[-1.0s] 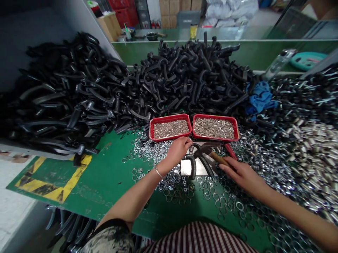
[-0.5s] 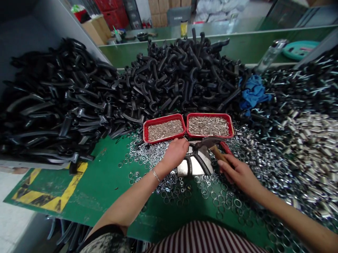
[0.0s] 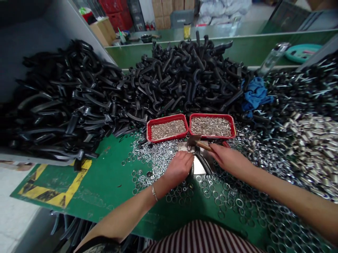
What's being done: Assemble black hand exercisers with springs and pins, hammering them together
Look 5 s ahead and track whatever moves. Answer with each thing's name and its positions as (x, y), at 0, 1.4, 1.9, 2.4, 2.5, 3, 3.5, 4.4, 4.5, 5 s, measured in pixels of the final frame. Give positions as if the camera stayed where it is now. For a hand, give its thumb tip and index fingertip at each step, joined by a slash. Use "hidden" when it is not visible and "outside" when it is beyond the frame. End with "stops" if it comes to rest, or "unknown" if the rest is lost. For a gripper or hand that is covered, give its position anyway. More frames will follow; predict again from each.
wooden-handled hammer: (207, 145) hidden (261, 176) stops
assembled black hand exerciser: (198, 159) (120, 176) (116, 182) stops
black slotted exerciser handle: hidden hidden (122, 135) (132, 149) (132, 148) (192, 147) (194, 151) (191, 143) (190, 144) (198, 168)
silver coil spring: hidden hidden hidden hidden (309, 143) (233, 147) (203, 154) (205, 143) (204, 143) (203, 149)
left hand: (193, 163)/(195, 158) (119, 152)/(123, 147) (122, 139)/(122, 134) (133, 152)/(131, 153) (133, 151)/(131, 152) (198, 150)/(196, 146) (203, 154)/(200, 151) (192, 147)/(191, 139) (193, 148)/(190, 140) (210, 170)/(210, 158)

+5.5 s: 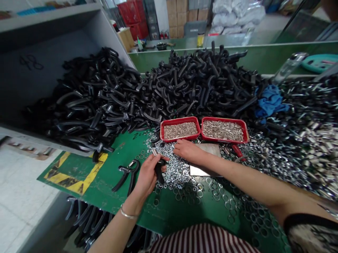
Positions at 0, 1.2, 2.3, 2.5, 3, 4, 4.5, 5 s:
black slotted exerciser handle: (159, 172) (204, 155) (209, 155) (210, 157) (203, 158) (201, 147) (202, 155) (212, 158)
silver coil spring: (155, 153) (198, 147) (202, 138) (203, 139) (199, 139) (197, 137) (195, 143) (206, 148)
black-knobbed adjusting screw: hidden hidden (313, 147) (245, 149) (213, 149) (207, 146) (206, 155) (219, 160)
left hand: (163, 155)/(164, 158) (207, 146)/(208, 147) (214, 138)/(212, 142) (215, 140)/(214, 144) (207, 139)/(208, 144) (204, 138)/(203, 142) (204, 145)/(202, 149) (218, 152)/(216, 154)
right hand: (175, 154)/(177, 155) (212, 156)/(210, 151) (308, 149)/(306, 149) (259, 155)/(257, 152) (219, 153)/(217, 150) (207, 151)/(207, 148) (209, 152)/(206, 161) (223, 158)/(218, 168)

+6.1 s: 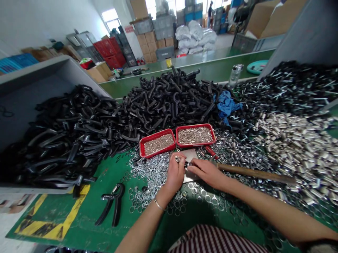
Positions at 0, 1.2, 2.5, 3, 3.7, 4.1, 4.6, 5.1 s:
wooden-handled hammer: (246, 171) (230, 165) (206, 166) (207, 163) (219, 172) stops
black slotted exerciser handle: (185, 164) (183, 166) (187, 168) (188, 167) (193, 174) (197, 172) (192, 175) (194, 175)
black hooked exerciser handle: hidden hidden hidden hidden (155, 125) (150, 121) (175, 162) (181, 155)
silver coil spring: (178, 160) (194, 160) hidden hidden (199, 155) (200, 155) (192, 155) (192, 154)
left hand: (182, 158)/(184, 159) (186, 135)/(188, 137) (192, 174)/(185, 153) (192, 174)/(184, 152) (156, 132)/(154, 127) (149, 126)/(146, 121) (175, 152)/(178, 160) (184, 156)/(185, 160)
right hand: (189, 167)/(192, 173) (232, 171)/(230, 165) (212, 171)/(212, 170) (211, 170)/(211, 170) (197, 158)/(192, 162) (197, 156)/(196, 159) (189, 157)/(193, 162) (190, 155)/(194, 160)

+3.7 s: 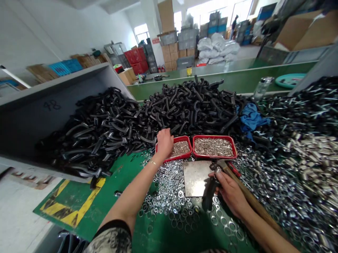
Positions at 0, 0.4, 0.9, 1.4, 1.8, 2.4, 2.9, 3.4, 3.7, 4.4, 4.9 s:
black slotted exerciser handle: (210, 190) (214, 188) (208, 191) (211, 191) (214, 194) (210, 205) (195, 191) (195, 191) (195, 191) (198, 188) (200, 189)
black hooked exerciser handle: (173, 131) (169, 127) (191, 173) (198, 167) (201, 171) (202, 181) (190, 179) (190, 179) (190, 179) (197, 174) (196, 174)
silver coil spring: (217, 170) (218, 170) (209, 169) (209, 167) (212, 170) (211, 181) (203, 178) stops
left hand: (174, 138)/(173, 133) (167, 132)/(165, 126) (194, 163)/(196, 172) (203, 168)/(203, 173) (206, 174)/(203, 172) (212, 195)/(201, 181) (201, 148)/(202, 148) (205, 145)/(205, 146) (202, 161)/(203, 163) (197, 182)/(196, 182) (201, 191)/(199, 181)
right hand: (217, 174)/(210, 176) (217, 171)/(213, 174) (208, 170)/(211, 177) (209, 169)/(212, 175) (212, 172)/(215, 177) (205, 180)/(205, 183) (209, 148)/(211, 148) (208, 147)/(207, 148) (219, 146)/(218, 146) (208, 172)/(209, 175) (204, 173)/(202, 173)

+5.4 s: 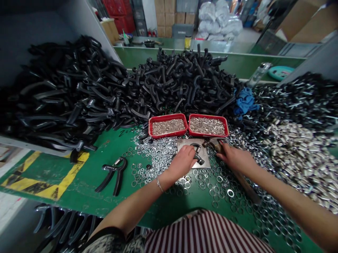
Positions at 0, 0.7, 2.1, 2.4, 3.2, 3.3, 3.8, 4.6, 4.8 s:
wooden-handled hammer: (235, 171) (227, 150) (259, 162) (271, 170) stops
black slotted exerciser handle: (198, 159) (197, 156) (192, 165) (190, 164) (190, 162) stops
black hooked exerciser handle: (194, 146) (194, 146) (201, 160) stops
silver coil spring: (198, 150) (200, 148) (191, 148) stops
red-handled screwdriver: (227, 146) (227, 146) (227, 146) (226, 145) (209, 138) (205, 141) (212, 134) (210, 128) (212, 139)
left hand: (198, 161)/(197, 153) (198, 158)/(193, 141) (193, 156)/(190, 149) stops
right hand: (219, 152)/(222, 145) (219, 156)/(216, 153) (235, 150)/(235, 151) (224, 149)/(227, 148) (201, 143)/(202, 144) (197, 146)/(198, 146) (206, 137)/(206, 139) (209, 129)/(199, 134) (205, 142)/(203, 141)

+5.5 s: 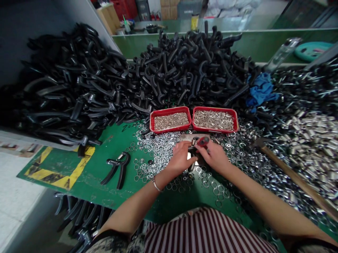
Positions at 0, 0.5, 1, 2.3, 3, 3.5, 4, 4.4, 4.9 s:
red-handled screwdriver: (203, 141) (218, 125) (220, 132) (215, 126) (215, 143) stops
left hand: (197, 157)/(194, 146) (198, 157)/(193, 146) (195, 151)/(189, 142) (197, 158)/(192, 145) (164, 121)/(164, 121) (177, 128)/(177, 128) (197, 148)/(195, 148) (195, 152)/(197, 149) (168, 120)/(167, 121)
right hand: (196, 146)/(196, 145) (216, 125)/(211, 129) (209, 136)/(209, 136) (208, 131)/(207, 132) (204, 126)/(203, 126) (180, 117)/(181, 119) (185, 113)/(182, 114) (215, 153)/(215, 154) (208, 149)/(209, 152)

